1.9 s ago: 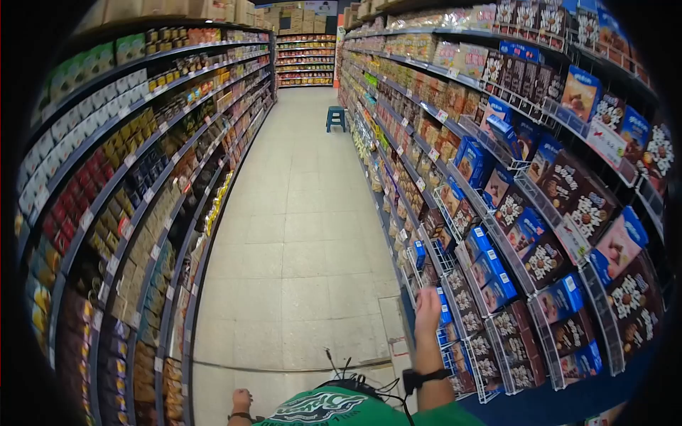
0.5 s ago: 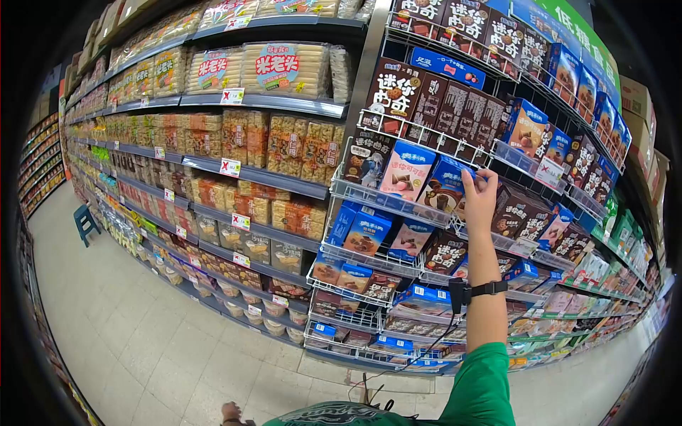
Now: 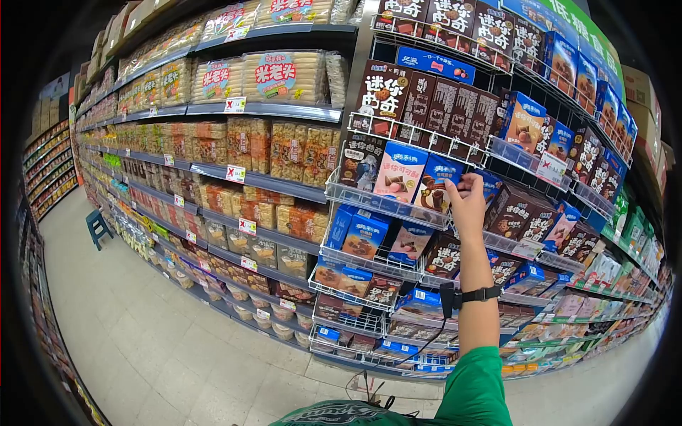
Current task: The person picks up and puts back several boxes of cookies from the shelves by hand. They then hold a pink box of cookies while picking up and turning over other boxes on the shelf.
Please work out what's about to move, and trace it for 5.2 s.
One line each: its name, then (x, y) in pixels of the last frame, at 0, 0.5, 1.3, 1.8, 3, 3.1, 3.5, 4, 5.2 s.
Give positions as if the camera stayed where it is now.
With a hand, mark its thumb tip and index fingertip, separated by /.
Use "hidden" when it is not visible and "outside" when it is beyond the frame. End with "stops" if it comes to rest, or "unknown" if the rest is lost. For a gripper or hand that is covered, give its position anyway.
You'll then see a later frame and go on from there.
pink Oreo mini cocoa cookie box: (400, 173) (400, 173) (400, 173) (400, 173) (400, 173) (400, 173) (402, 169) (389, 167) (370, 163)
left hand: (260, 418)/(252, 413) (258, 416)/(249, 410) (258, 423)/(250, 416) (257, 425)/(252, 424) (304, 298)/(297, 292) (361, 247)/(339, 228) (421, 179)/(383, 144) (405, 177)/(369, 142) (386, 177)/(353, 145)
right hand: (447, 181)/(462, 179) (448, 194)/(463, 191) (508, 208)/(513, 201) (520, 254)/(519, 259) (456, 408)/(452, 411) (455, 397)/(451, 400) (430, 410)/(432, 412) (432, 404)/(433, 407) (457, 320)/(465, 307)

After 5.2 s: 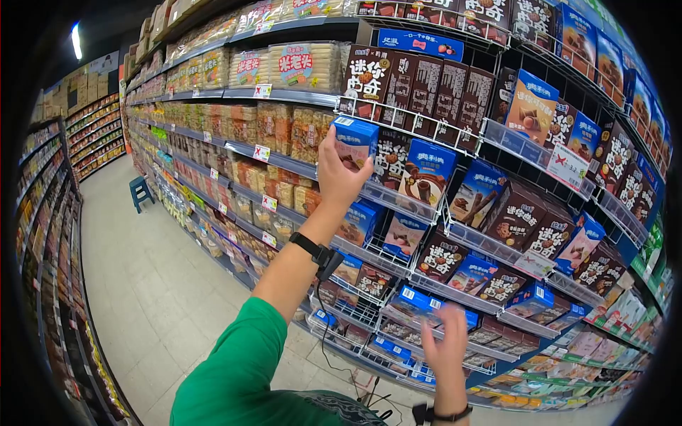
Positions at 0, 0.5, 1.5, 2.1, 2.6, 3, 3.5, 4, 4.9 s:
pink Oreo mini cocoa cookie box: (353, 145) (335, 151) (404, 238) (399, 239) stops
left hand: (368, 160)/(331, 126) (358, 172)/(300, 139) (418, 252)/(396, 216) (382, 253)/(373, 231) (354, 181)/(347, 172) (332, 141)/(326, 131) (343, 135)/(348, 133) (344, 135)/(348, 130) (347, 143)/(350, 133)
right hand: (424, 326)/(436, 314) (426, 228)/(435, 200) (461, 367)/(463, 365) (458, 363)/(460, 361) (457, 360)/(458, 359) (413, 344)/(417, 340) (374, 362)/(380, 357) (365, 329)/(372, 322) (397, 187)/(402, 166)

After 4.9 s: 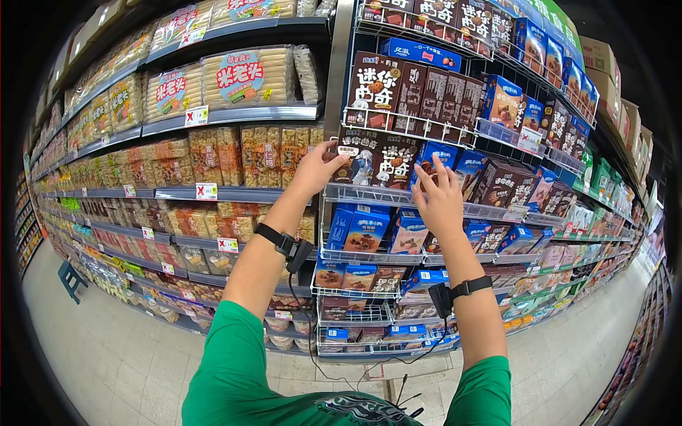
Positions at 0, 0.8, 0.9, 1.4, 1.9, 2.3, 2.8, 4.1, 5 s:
blue and pink strawberry Oreo box: (423, 53) (423, 53) (423, 53) (423, 53) (429, 55) (438, 53) (432, 211) (422, 301) (481, 339)
left hand: (348, 156)/(336, 144) (338, 144)/(330, 139) (334, 142)/(330, 140) (395, 76)/(395, 50) (395, 57)/(412, 35) (398, 61)/(417, 36) (406, 176)/(415, 174) (407, 325)/(405, 314) (477, 368)/(475, 345)
right hand: (415, 188)/(417, 168) (418, 209)/(422, 185) (421, 209)/(425, 185) (414, 214)/(417, 191) (448, 245)/(450, 227) (441, 236)/(447, 217) (490, 231)/(459, 202) (436, 314)/(440, 295) (496, 340)/(474, 333)

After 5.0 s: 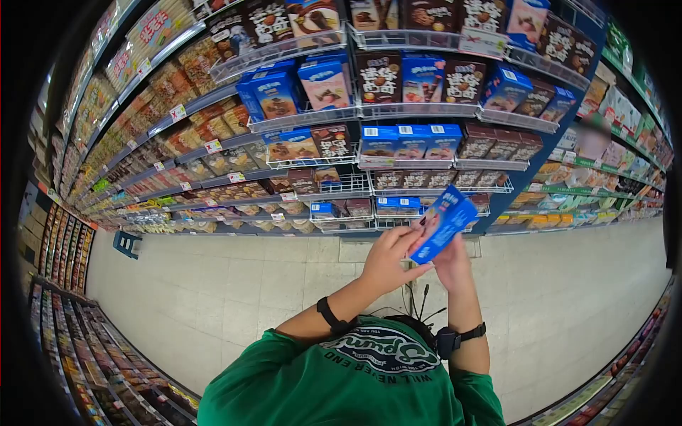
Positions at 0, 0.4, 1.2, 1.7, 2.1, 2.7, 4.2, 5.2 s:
blue and pink strawberry Oreo box: (441, 225) (471, 235) (349, 120) (314, 83) (317, 84) (387, 127) (477, 252) (361, 185)
left hand: (426, 266)/(422, 231) (443, 276)/(444, 249) (344, 149)/(321, 126) (311, 111)/(295, 98) (317, 118)/(297, 99) (318, 126)/(310, 109) (279, 338)/(283, 342) (341, 214)/(338, 195)
right hand: (460, 231)/(439, 214) (496, 232)/(455, 222) (353, 136)/(367, 111) (320, 97)/(337, 73) (327, 101)/(340, 70) (386, 143)/(408, 115) (476, 263)/(488, 243) (358, 193)/(368, 184)

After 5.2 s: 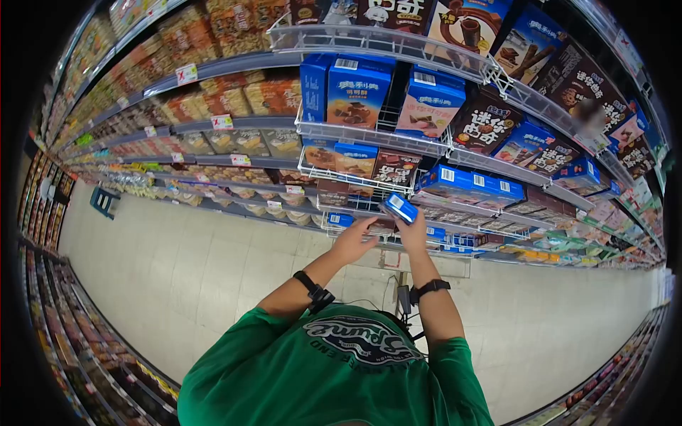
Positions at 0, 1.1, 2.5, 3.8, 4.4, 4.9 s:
blue and pink strawberry Oreo box: (400, 209) (455, 234) (482, 184) (479, 185) (470, 181) (451, 187)
left hand: (379, 242)/(377, 218) (418, 222)/(422, 212) (471, 192)/(485, 174) (393, 212)/(396, 202) (315, 240)/(317, 235) (339, 207)/(324, 189)
right hand: (396, 217)/(407, 209) (458, 244)/(465, 233) (484, 190)/(491, 171) (496, 198)/(507, 182) (452, 192)/(458, 165) (465, 217)/(469, 185)

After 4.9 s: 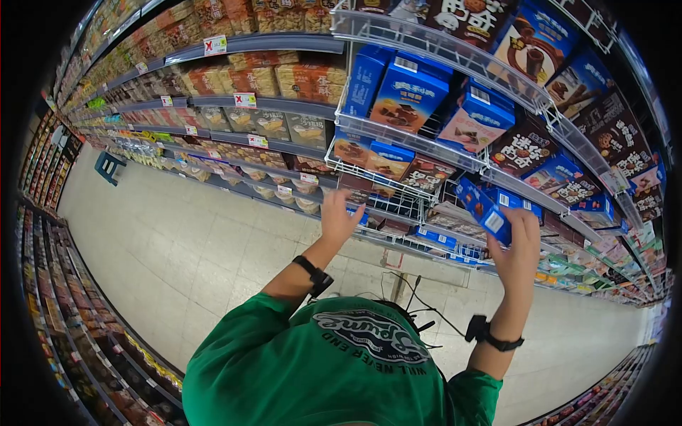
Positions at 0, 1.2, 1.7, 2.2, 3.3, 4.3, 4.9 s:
blue and pink strawberry Oreo box: (484, 210) (382, 194) stops
blue Oreo chocolate wafer roll box: (533, 46) (533, 46) (533, 46) (533, 46) (553, 50) (592, 92) (547, 47)
left hand: (360, 208)/(347, 188) (368, 188)/(343, 170) (353, 195)/(339, 177) (330, 212)/(323, 194) (280, 231)/(275, 223) (310, 227)/(308, 217) (299, 236)/(296, 226)
right hand: (492, 240)/(502, 210) (378, 201)/(393, 190) (390, 214)/(399, 223) (424, 232)/(424, 212) (516, 43)/(579, 44) (561, 75)/(644, 134) (507, 44)/(595, 48)

